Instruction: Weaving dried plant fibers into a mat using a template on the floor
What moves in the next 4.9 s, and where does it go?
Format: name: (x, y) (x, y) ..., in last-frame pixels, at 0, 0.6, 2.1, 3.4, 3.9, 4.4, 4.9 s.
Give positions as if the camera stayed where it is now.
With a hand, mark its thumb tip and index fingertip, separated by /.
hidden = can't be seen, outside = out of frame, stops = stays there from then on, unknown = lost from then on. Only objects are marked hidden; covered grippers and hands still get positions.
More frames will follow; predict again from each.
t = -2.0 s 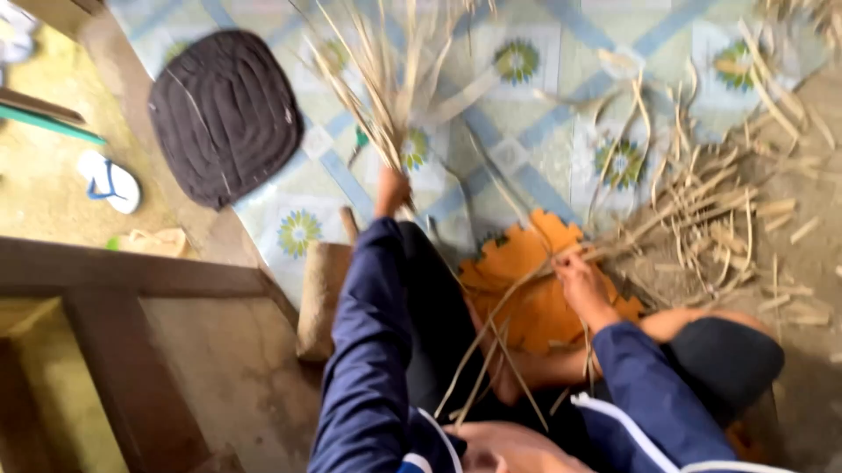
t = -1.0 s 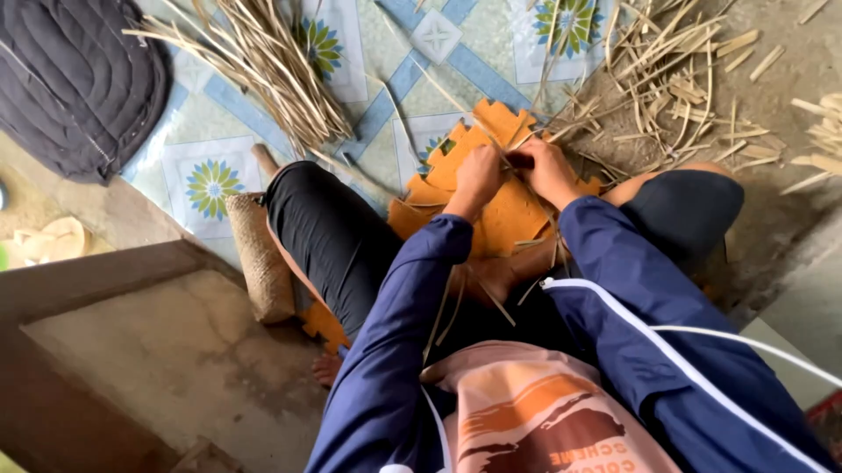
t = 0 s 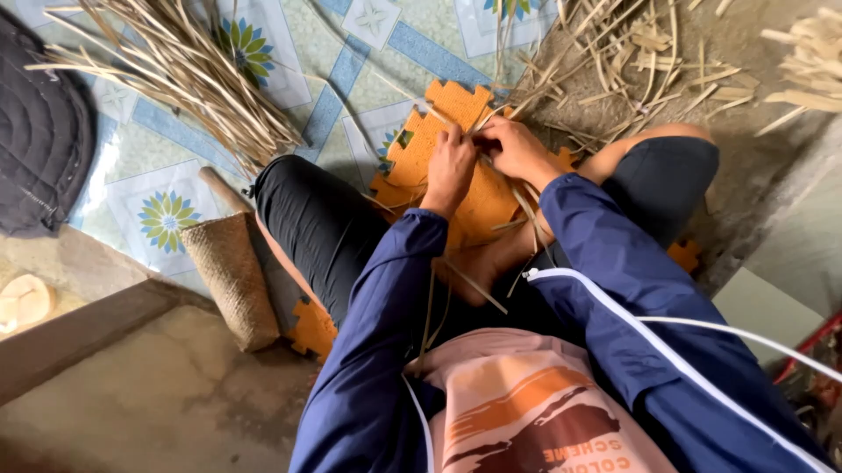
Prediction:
small woven piece with loose fiber ends: (472, 137) (476, 140) (481, 144) (480, 134) (471, 137) (467, 124) (452, 139)
left hand: (470, 151)/(466, 144) (471, 153)/(463, 146) (481, 157)/(474, 139) (475, 132)/(471, 126) (459, 132)/(465, 129) (466, 137)/(469, 117) (448, 137)/(442, 136)
right hand: (486, 151)/(471, 141) (481, 146)/(488, 140) (489, 178)/(494, 156) (488, 165)/(492, 177) (656, 260)/(649, 231) (466, 136)/(462, 128) (458, 145)/(459, 135)

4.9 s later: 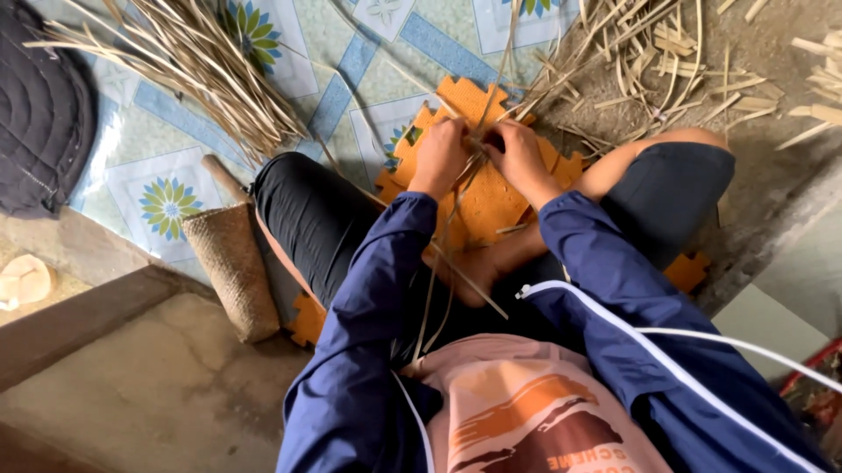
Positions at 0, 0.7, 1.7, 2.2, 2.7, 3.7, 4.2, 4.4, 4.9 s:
small woven piece with loose fiber ends: (475, 141) (480, 141) (483, 140) (487, 138) (489, 134) (489, 138) (492, 147) stops
left hand: (471, 139)/(465, 137) (466, 147)/(464, 140) (470, 146)/(472, 138) (470, 146)/(473, 135) (474, 143)/(477, 129) (484, 157)/(475, 141) (477, 151)/(475, 144) stops
right hand: (482, 147)/(483, 137) (482, 148)/(486, 140) (486, 151)/(483, 140) (485, 151)/(479, 142) (488, 151)/(482, 139) (492, 155)/(494, 122) (497, 165)/(506, 148) (497, 170)/(508, 158) (490, 162)/(500, 155)

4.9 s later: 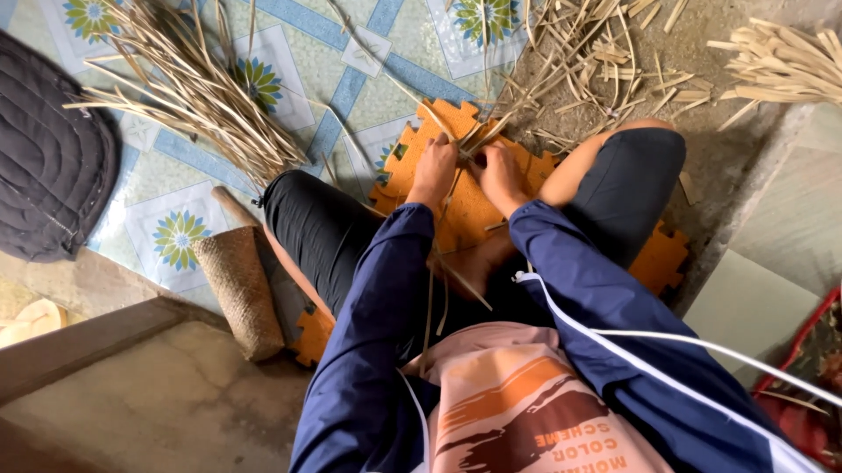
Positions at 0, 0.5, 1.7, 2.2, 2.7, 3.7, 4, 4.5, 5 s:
right hand: (466, 164)/(475, 158) (463, 159)/(473, 156) (466, 161)/(469, 146) (456, 156)/(464, 152) (451, 155)/(462, 155) (453, 155)/(462, 152) (454, 156)/(460, 156) (475, 160)/(467, 155) (481, 162)/(472, 164)

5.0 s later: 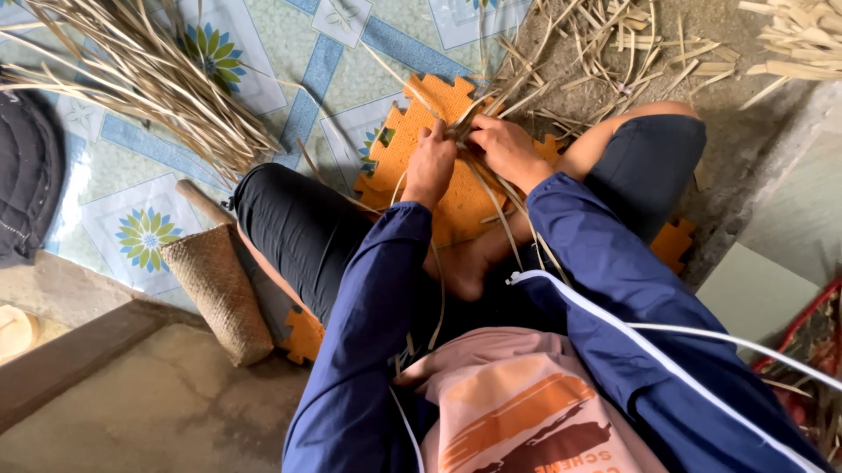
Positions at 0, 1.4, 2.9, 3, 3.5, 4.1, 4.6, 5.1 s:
single long dried fiber strip: hidden hidden hidden hidden hidden hidden (66, 172) (412, 74)
left hand: (447, 148)/(450, 140) (455, 144)/(456, 142) (462, 147)/(463, 148) (461, 142)/(460, 142) (412, 412)/(423, 392) (194, 147)/(167, 132) (80, 176)/(82, 182) (411, 84)/(425, 75)
right hand: (482, 142)/(472, 144) (473, 162)/(476, 133) (468, 132)/(461, 135) (460, 130)/(455, 135) (457, 128)/(452, 125) (459, 132)/(452, 123) (458, 133)/(452, 121) (454, 122)/(452, 118)

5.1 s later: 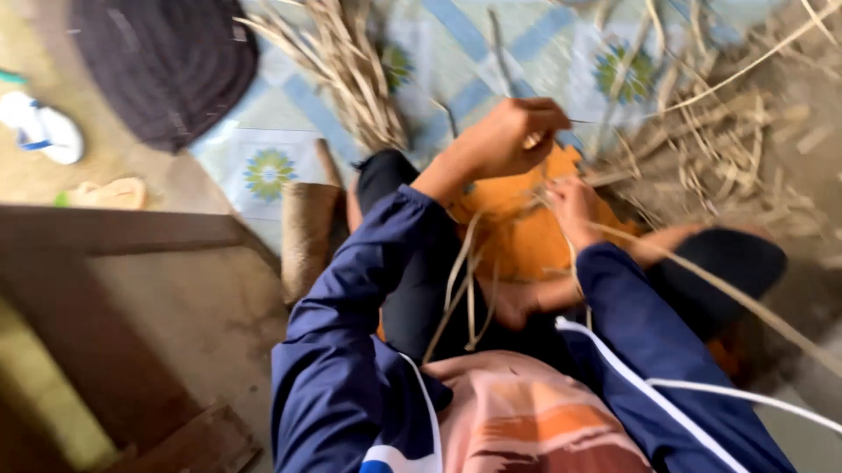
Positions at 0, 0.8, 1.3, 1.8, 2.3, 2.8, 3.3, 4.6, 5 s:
single long dried fiber strip: (559, 126) (527, 176) (533, 175) (538, 176) (541, 179) (541, 182) (544, 183) hidden hidden
left hand: (555, 133)/(568, 130) (532, 176)/(534, 176) (533, 178)/(535, 176) (532, 178)/(535, 179) (526, 181)/(534, 181) (530, 182)/(536, 182) (534, 183)/(540, 180) (543, 184)/(543, 185) (544, 183)/(542, 186)

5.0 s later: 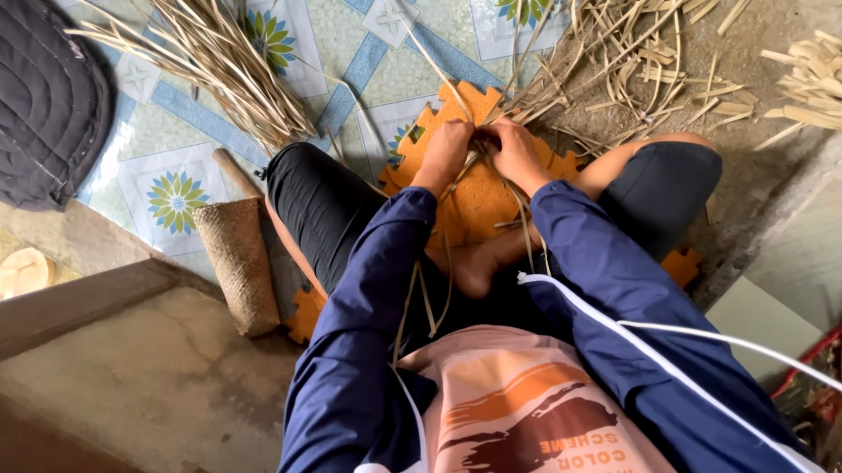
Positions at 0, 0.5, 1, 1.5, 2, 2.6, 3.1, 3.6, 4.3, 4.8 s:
left hand: (470, 135)/(470, 138) (472, 144)/(471, 137) (471, 143)/(470, 139) (477, 148)/(471, 144) (473, 153)/(470, 136) stops

